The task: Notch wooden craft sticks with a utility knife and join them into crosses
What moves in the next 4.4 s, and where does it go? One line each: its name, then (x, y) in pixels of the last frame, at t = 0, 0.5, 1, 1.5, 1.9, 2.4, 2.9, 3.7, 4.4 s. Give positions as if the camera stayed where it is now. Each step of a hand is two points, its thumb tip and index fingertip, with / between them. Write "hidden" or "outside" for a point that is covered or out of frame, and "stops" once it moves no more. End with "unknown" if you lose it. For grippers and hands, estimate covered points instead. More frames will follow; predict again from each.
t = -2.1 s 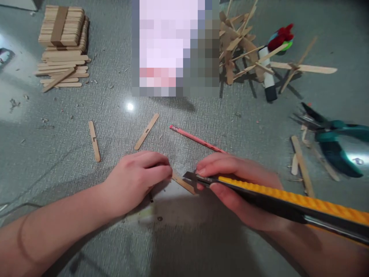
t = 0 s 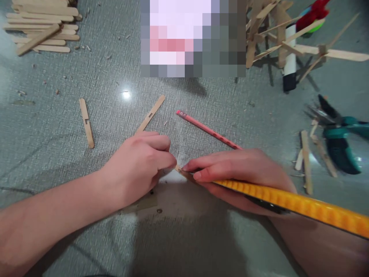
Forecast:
yellow and black utility knife: (277, 200) (269, 202) (271, 211) (268, 214) (264, 215) (269, 190) (270, 190) (272, 194) (273, 199)
left hand: (164, 158)/(174, 173) (166, 160)/(171, 174) (168, 159)/(170, 173) (172, 163)/(168, 175) (169, 177)/(176, 176) (173, 181)/(170, 186) (171, 182)/(173, 180) (172, 181)/(172, 183) (174, 179)/(167, 189)
right hand: (202, 182)/(196, 187) (202, 177)/(195, 181) (204, 180)/(201, 184) (200, 181)/(196, 183) (198, 181)/(193, 178) (196, 171)/(192, 172) (197, 172)/(192, 173) (197, 173)/(194, 176) (199, 175)/(198, 178)

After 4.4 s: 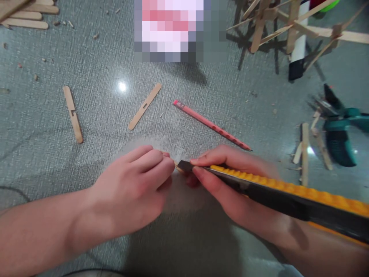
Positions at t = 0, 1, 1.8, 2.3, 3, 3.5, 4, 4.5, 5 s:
yellow and black utility knife: (274, 196) (275, 216) (276, 206) (260, 215) (244, 220) (235, 222) (252, 230) (261, 235) (264, 232)
notched wooden craft stick: (177, 166) (174, 162) (179, 147) (179, 145) (182, 145) (181, 146) (182, 146) (189, 149) (183, 140)
left hand: (170, 175)/(162, 185) (165, 159)/(165, 163) (164, 152)/(166, 152) (162, 155)/(167, 158) (161, 156)/(159, 166) (163, 153)/(161, 160) (168, 157)/(167, 160) (174, 160)/(174, 164) (172, 156)/(174, 158)
right hand: (195, 171)/(194, 174) (194, 173)/(190, 178) (198, 165)/(189, 163) (194, 166)/(184, 163) (190, 168)/(182, 171) (188, 170)/(183, 175) (196, 174)/(197, 184) (201, 182)/(198, 186) (208, 179)/(194, 184)

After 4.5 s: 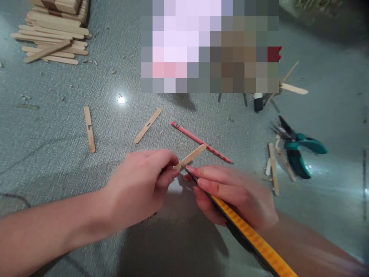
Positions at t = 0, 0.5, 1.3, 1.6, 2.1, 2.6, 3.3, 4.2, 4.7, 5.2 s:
yellow and black utility knife: (242, 231) (245, 230) (269, 226) (269, 223) (265, 234) (198, 194) (238, 176) (233, 175) stops
notched wooden craft stick: (186, 161) (180, 153) (175, 145) (175, 146) (179, 150) (173, 156) (182, 185) (182, 183) (182, 182) (175, 194)
slotted wooden craft stick: (148, 125) (148, 125) (148, 125) (148, 125) (148, 125) (148, 125) (148, 125) (148, 125) (145, 127) (140, 121)
left hand: (174, 169)/(173, 172) (172, 166)/(174, 167) (170, 158)/(173, 151) (173, 161)/(175, 153) (176, 163)/(172, 159) (174, 184)/(168, 172) (183, 223)/(175, 199) (154, 195)/(158, 174) (147, 141)/(141, 124) (136, 129)/(130, 118)
right hand: (195, 187)/(194, 189) (200, 185)/(190, 189) (213, 181)/(209, 177) (212, 179)/(207, 175) (212, 180)/(211, 183) (215, 181)/(204, 179) (224, 211)/(225, 185) unknown

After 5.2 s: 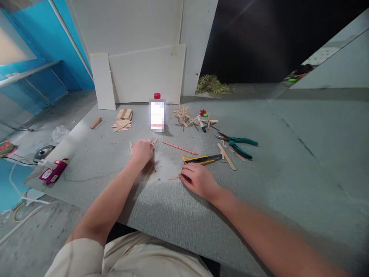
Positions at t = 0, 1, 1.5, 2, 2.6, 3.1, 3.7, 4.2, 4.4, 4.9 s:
slotted wooden craft stick: (154, 142) (178, 167) hidden hidden (182, 152) (174, 162) (169, 167) (164, 168) (165, 170) (166, 175)
notched wooden craft stick: (131, 147) hidden hidden hidden (164, 166) (168, 169) (165, 168) (165, 170) (165, 173) (164, 184)
left hand: (153, 146)/(150, 143) (135, 145)/(133, 140) (133, 144)/(131, 140) (136, 142)/(134, 139) (165, 168)/(166, 161) (167, 171)/(169, 168) (165, 167)/(164, 157) (164, 168)/(166, 164) stops
right hand: (178, 178)/(175, 169) (183, 170)/(182, 162) unknown

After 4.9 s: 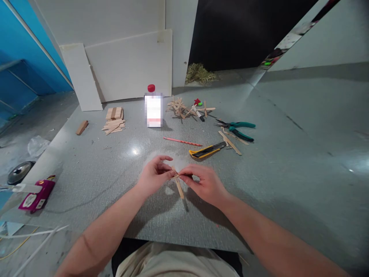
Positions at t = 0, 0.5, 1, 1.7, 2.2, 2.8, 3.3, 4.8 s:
notched wooden craft stick: (187, 175) (187, 175) (187, 175) (187, 175) (187, 174) (180, 169) (181, 169) (180, 174)
slotted wooden craft stick: (178, 175) (178, 177) (179, 177) (177, 169) (169, 163) (175, 161) (175, 159) (182, 166)
notched wooden craft stick: (179, 186) (180, 186) (182, 186) (176, 175) (165, 165) (165, 164) hidden (173, 173)
left hand: (174, 167)/(174, 162) (175, 171)/(176, 166) (176, 172)/(177, 168) (170, 168)/(170, 164) (160, 163)/(160, 157) (173, 179)/(172, 171) (174, 177)/(174, 173) (177, 176)/(177, 178)
right hand: (180, 176)/(179, 179) (181, 176)/(178, 179) (182, 176)/(179, 179) (194, 166)/(188, 163) (192, 169)/(191, 175) (194, 175)/(190, 175) (193, 174)/(190, 175) (184, 178)/(181, 175)

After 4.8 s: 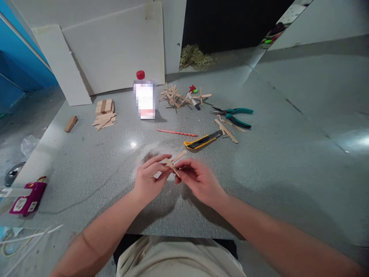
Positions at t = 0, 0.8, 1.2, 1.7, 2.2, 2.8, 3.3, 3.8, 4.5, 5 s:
notched wooden craft stick: (174, 168) (178, 168) (178, 172) (178, 180) (188, 185) (196, 193) (198, 195) (197, 192) (195, 195) (193, 193)
slotted wooden craft stick: (175, 160) (178, 163) (179, 165) (175, 173) (189, 198) (194, 204) (192, 205) (192, 205) (195, 206) (196, 205)
notched wooden craft stick: (165, 168) (169, 169) (171, 174) (172, 181) (185, 201) (188, 209) stops
left hand: (170, 170)/(170, 173) (172, 173)/(176, 160) (175, 181)/(176, 156) (179, 192)/(177, 155) (180, 197)/(190, 184) (179, 201)/(190, 197) (178, 200)/(194, 195) (179, 199)/(197, 193) (181, 200)/(188, 203) (181, 200)/(187, 202)
right hand: (177, 172)/(175, 169) (182, 172)/(179, 170) (183, 173)/(181, 173) (181, 177)/(182, 176) (188, 189)/(189, 192) (194, 195)/(197, 198) (192, 196)/(196, 199) (191, 197)/(195, 198) (193, 195)/(195, 201) (193, 193)/(194, 199)

